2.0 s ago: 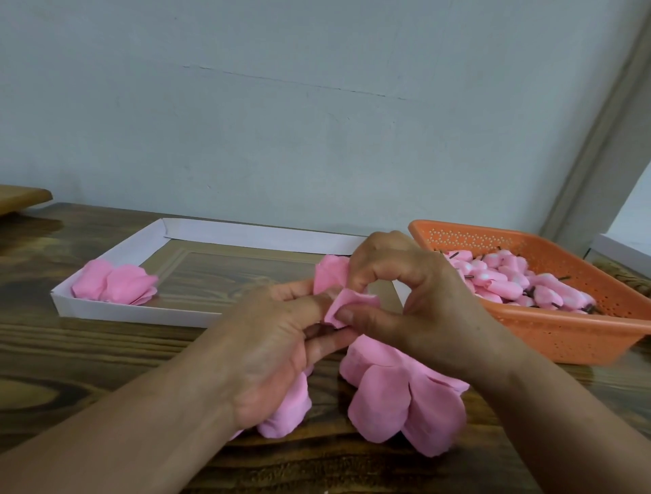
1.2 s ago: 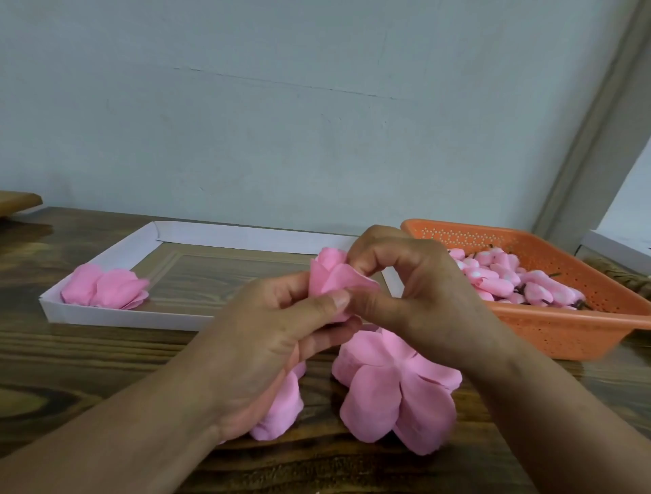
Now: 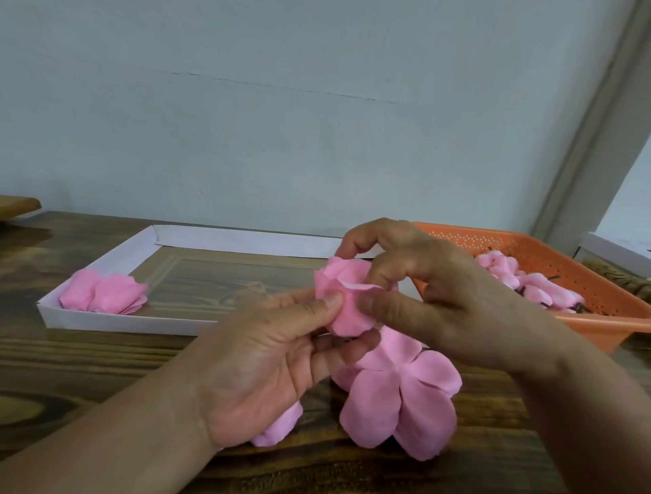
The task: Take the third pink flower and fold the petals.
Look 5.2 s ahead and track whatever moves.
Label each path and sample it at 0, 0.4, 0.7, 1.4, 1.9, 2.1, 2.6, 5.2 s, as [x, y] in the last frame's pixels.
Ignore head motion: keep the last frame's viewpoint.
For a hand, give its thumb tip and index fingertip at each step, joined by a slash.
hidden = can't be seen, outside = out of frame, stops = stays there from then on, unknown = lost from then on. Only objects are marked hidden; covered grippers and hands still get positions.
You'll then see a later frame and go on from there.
pink folded flower: [347, 295] [349, 299] [343, 296] [341, 309] [335, 303] [334, 303] [341, 305] [279, 295]
left hand: [345, 299]/[382, 292] [348, 302]/[382, 302] [347, 297]/[373, 299] [345, 307]/[373, 308] [337, 306]/[363, 311] [336, 303]/[364, 308] [344, 308]/[370, 305] [320, 259]/[344, 272]
right hand: [355, 300]/[366, 318] [351, 257]/[365, 296] [351, 274]/[366, 300] [330, 275]/[353, 307] [342, 297]/[357, 309] [345, 295]/[355, 308] [352, 295]/[343, 277] [283, 326]/[282, 308]

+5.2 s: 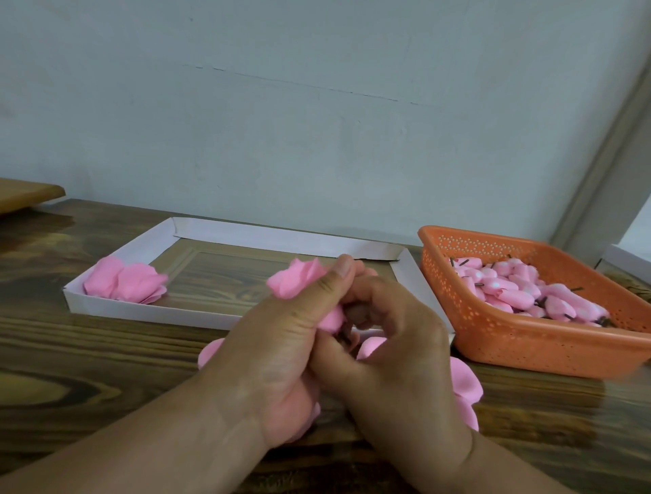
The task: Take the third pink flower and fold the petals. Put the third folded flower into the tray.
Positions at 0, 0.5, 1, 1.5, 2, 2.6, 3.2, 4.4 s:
pink folded flower: [308, 292] [306, 289] [259, 247] [155, 245] hidden hidden hidden hidden
right hand: [311, 323]/[312, 306] [317, 330]/[316, 334] [330, 298]/[333, 270] [400, 241]/[408, 215] [399, 241]/[410, 215] [405, 240]/[413, 213] [444, 221]/[448, 203] [508, 304]/[505, 286]

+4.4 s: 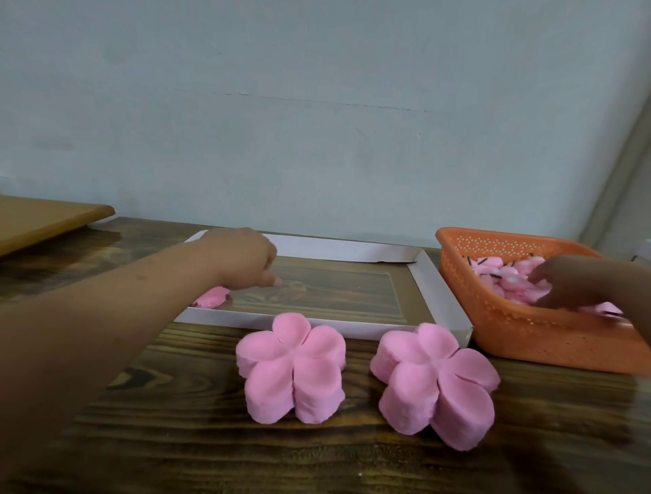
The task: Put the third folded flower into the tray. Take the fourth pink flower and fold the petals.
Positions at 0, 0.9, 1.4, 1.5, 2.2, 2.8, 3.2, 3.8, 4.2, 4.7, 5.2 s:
pink five-petal sheet: [292, 354] [293, 353] [295, 353] [294, 352] [297, 352] [335, 302] [367, 276] [390, 281] [394, 287] [394, 290] [405, 314]
pink bud with stem: hidden hidden hidden hidden hidden hidden [462, 214] [427, 249] [423, 254] [397, 283] [405, 288]
left hand: [281, 278]/[261, 270] [295, 329]/[309, 314] [297, 323]/[296, 319] [294, 318]/[300, 317] [295, 319]/[290, 319] [327, 278]/[333, 271] [349, 260]/[367, 259] [371, 266]/[394, 262] [377, 270]/[401, 266] [380, 285]/[397, 276] [393, 310]/[408, 299]
right hand: [529, 301]/[526, 284] [527, 284]/[531, 283] [521, 297]/[530, 293] [524, 297]/[529, 289] [523, 296]/[529, 298] [524, 293]/[533, 295] [450, 216]/[451, 219] [422, 260]/[416, 247] [414, 268]/[411, 260] [397, 289]/[390, 285] [398, 299]/[408, 259]

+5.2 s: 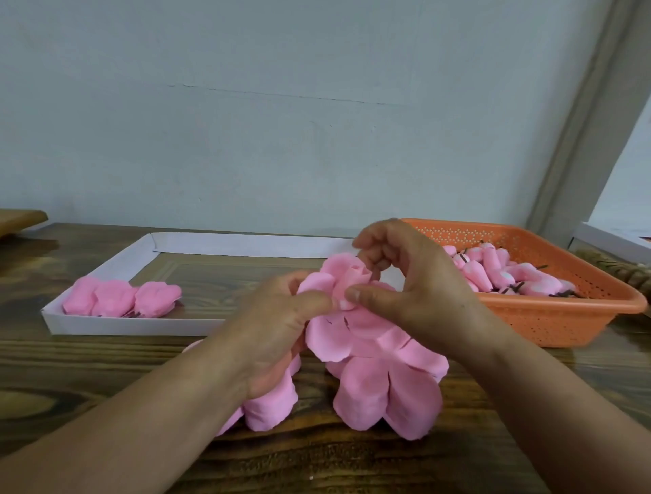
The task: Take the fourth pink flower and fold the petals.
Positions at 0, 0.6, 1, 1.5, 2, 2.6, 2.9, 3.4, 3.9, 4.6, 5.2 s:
pink five-petal sheet: [344, 311] [336, 307] [321, 306] [338, 308] [345, 317] [346, 336] [347, 343] [338, 336] [337, 333] [336, 330] [334, 320]
pink bud with stem: [351, 283] [354, 279] [339, 287] [344, 291] [347, 293] [345, 310] [348, 319] [346, 315] [345, 312] [342, 313] [340, 305]
left hand: [342, 306]/[356, 294] [341, 297]/[348, 294] [307, 293]/[311, 293] [319, 277]/[347, 287] [319, 265]/[356, 307] [345, 290]/[357, 327] [353, 295]/[367, 320] [343, 292]/[352, 308] [346, 300]/[370, 308] [343, 282]/[361, 308] [320, 306]/[344, 319]
right hand: [345, 294]/[351, 253] [341, 287]/[345, 280] [329, 290]/[331, 281] [340, 296]/[333, 288] [333, 301]/[348, 290] [340, 310]/[332, 281] [347, 327]/[345, 305] [342, 316]/[352, 301] [337, 317]/[351, 305] [339, 307]/[343, 305] [346, 310]/[350, 304]

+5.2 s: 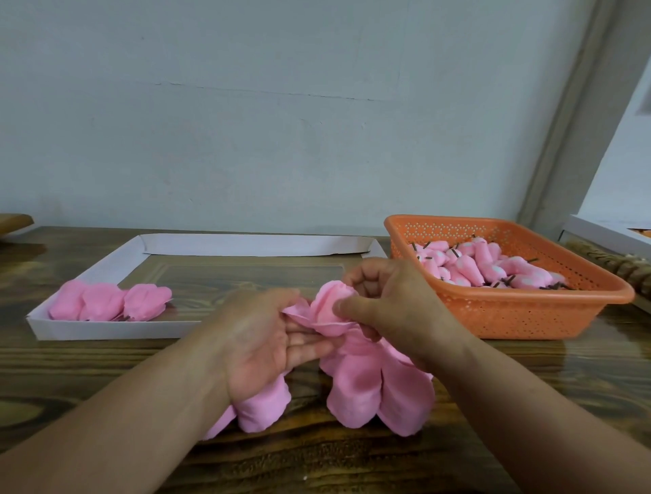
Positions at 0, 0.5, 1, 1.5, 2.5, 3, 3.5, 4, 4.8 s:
pink five-petal sheet: [325, 318] [325, 330] [322, 313] [323, 318] [331, 332] [343, 331] [345, 315] [348, 313] [350, 326]
pink bud with stem: [332, 303] [333, 310] [333, 302] [331, 302] [329, 311] [340, 306] [351, 290] [353, 289] [346, 297]
left hand: [312, 304]/[336, 317] [328, 328]/[348, 332] [310, 292]/[330, 304] [300, 294]/[319, 301] [324, 252]/[374, 304] [336, 305]/[341, 302] [311, 302]/[339, 287] [313, 305]/[342, 283] [337, 300]/[350, 279]
right hand: [337, 308]/[342, 302] [312, 300]/[336, 310] [337, 290]/[341, 303] [339, 290]/[340, 299] [324, 303]/[318, 284] [335, 288]/[344, 293] [360, 276]/[366, 284] [363, 273]/[370, 281] [350, 276]/[357, 289]

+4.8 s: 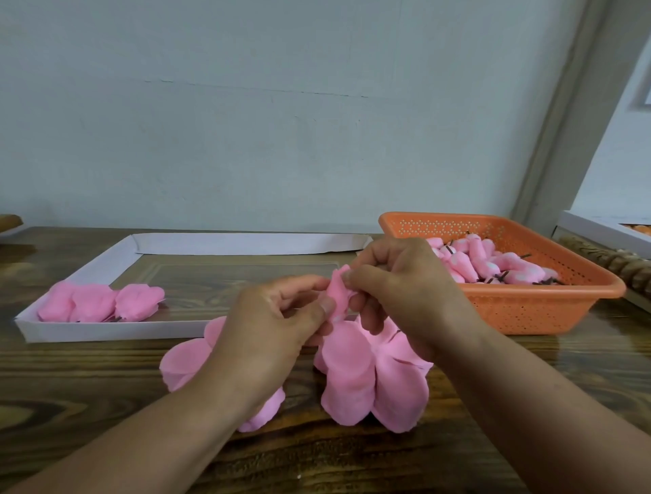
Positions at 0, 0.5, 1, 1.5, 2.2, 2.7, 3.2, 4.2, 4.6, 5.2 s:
pink five-petal sheet: [343, 324] [341, 330] [335, 331] [324, 316] [320, 302] [327, 285] [329, 296] [332, 289] [328, 289] [328, 295]
pink bud with stem: [339, 294] [332, 306] [330, 311] [320, 287] [315, 285] [316, 283] [318, 279] [321, 275] [316, 274] [314, 282]
left hand: [330, 298]/[342, 277] [338, 302]/[358, 305] [338, 309]/[350, 334] [317, 284]/[331, 301] [317, 283]/[338, 276] [316, 295]/[332, 297] [323, 287]/[344, 292] [329, 280]/[355, 291] [323, 278]/[350, 285] [320, 289]/[341, 298]
right hand: [343, 273]/[350, 287] [330, 285]/[340, 299] [337, 296]/[336, 302] [364, 301]/[333, 262] [319, 328]/[308, 283] [320, 306]/[313, 290] [314, 323]/[324, 297] [325, 315]/[319, 286] [331, 309]/[314, 277] [327, 324]/[314, 276]

